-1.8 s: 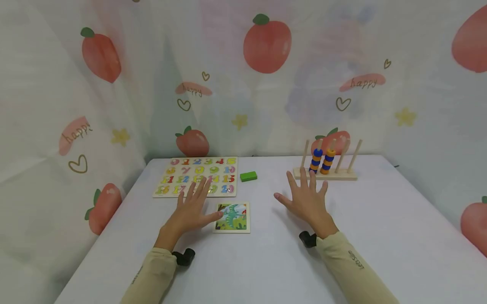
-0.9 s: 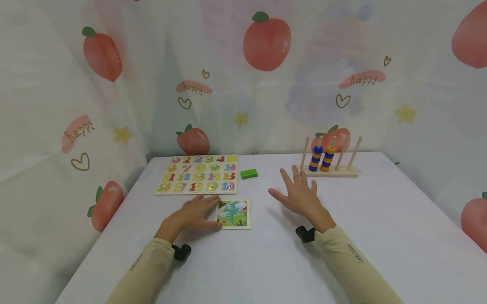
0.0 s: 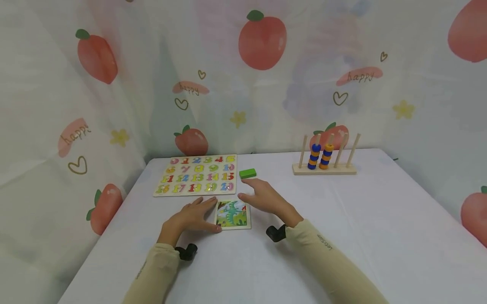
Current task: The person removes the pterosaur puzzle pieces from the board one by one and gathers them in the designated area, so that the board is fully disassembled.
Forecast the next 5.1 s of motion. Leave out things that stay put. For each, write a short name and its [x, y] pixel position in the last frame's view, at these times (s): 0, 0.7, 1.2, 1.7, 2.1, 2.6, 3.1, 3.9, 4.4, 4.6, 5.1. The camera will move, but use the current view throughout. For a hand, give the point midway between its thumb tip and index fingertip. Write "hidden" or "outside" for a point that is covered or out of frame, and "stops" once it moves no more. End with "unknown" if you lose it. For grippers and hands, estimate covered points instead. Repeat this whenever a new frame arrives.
jigsaw piece with dark foliage corner: [223, 204] [223, 204] [222, 203] [223, 201] [222, 199] [238, 191] [264, 185] [310, 179] [332, 180] [337, 183] [338, 187]
right hand: [249, 188] [231, 206] [230, 207] [230, 204] [230, 201] [246, 190] [273, 184] [317, 178] [340, 178] [346, 182] [351, 187]

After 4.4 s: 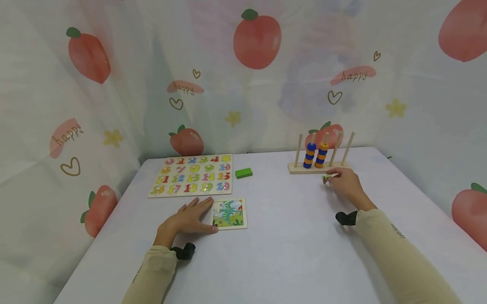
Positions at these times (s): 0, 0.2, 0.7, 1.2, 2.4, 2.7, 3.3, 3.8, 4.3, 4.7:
jigsaw piece with dark foliage corner: [327, 178] [332, 181] [333, 185] hidden [334, 187] stops
right hand: [335, 177] [341, 180] [346, 185] [334, 179] [276, 186] [265, 188] [241, 196] [233, 203] stops

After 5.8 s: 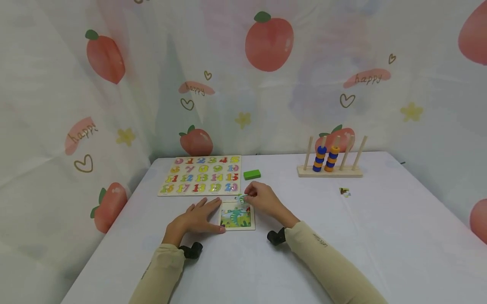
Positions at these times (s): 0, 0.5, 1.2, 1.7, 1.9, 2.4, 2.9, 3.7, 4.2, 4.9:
jigsaw piece with teal pterosaur head: [240, 199] [258, 196] [282, 193] [303, 189] [312, 187] [331, 184] [348, 184] [357, 192] stops
right hand: [253, 196] [271, 193] [296, 188] [316, 184] [324, 182] [344, 179] [362, 179] [373, 190] [372, 189] [343, 182]

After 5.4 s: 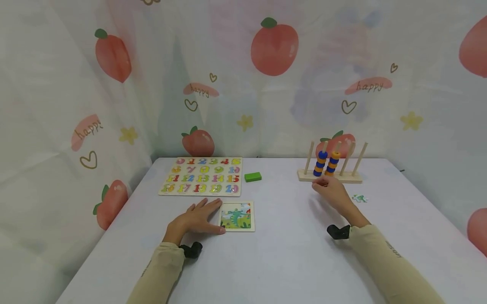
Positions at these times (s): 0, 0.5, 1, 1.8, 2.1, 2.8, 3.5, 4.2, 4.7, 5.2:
pale blue jigsaw piece with red spot: [247, 207] [247, 207] [247, 207] [247, 207] [247, 207] [246, 207] [244, 205] [245, 203] [259, 197] [275, 193]
right hand: [320, 184] [297, 188] [277, 195] [253, 209] [251, 211] [251, 212] [252, 203] [255, 199] [271, 193] [287, 189]

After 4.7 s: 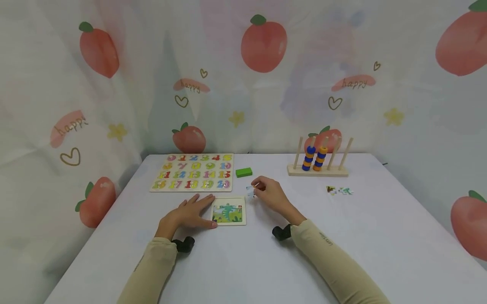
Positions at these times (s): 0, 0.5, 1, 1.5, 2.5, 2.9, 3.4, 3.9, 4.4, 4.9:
pale blue jigsaw piece with red spot: [250, 192] [266, 188] [281, 185] [298, 181] [332, 177] [344, 176] [355, 180] [358, 185] [357, 188] hidden
right hand: [262, 188] [277, 184] [292, 181] [309, 177] [344, 172] [356, 172] [369, 178] [373, 184] [374, 188] [363, 181]

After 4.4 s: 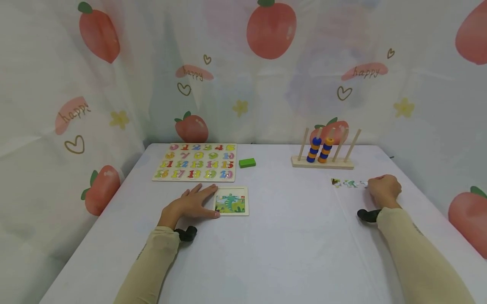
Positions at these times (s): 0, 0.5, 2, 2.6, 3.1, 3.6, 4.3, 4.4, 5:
right hand: [381, 184] [370, 177] [311, 167] [288, 173] [265, 180] [248, 185] [235, 193] [235, 194] [233, 200]

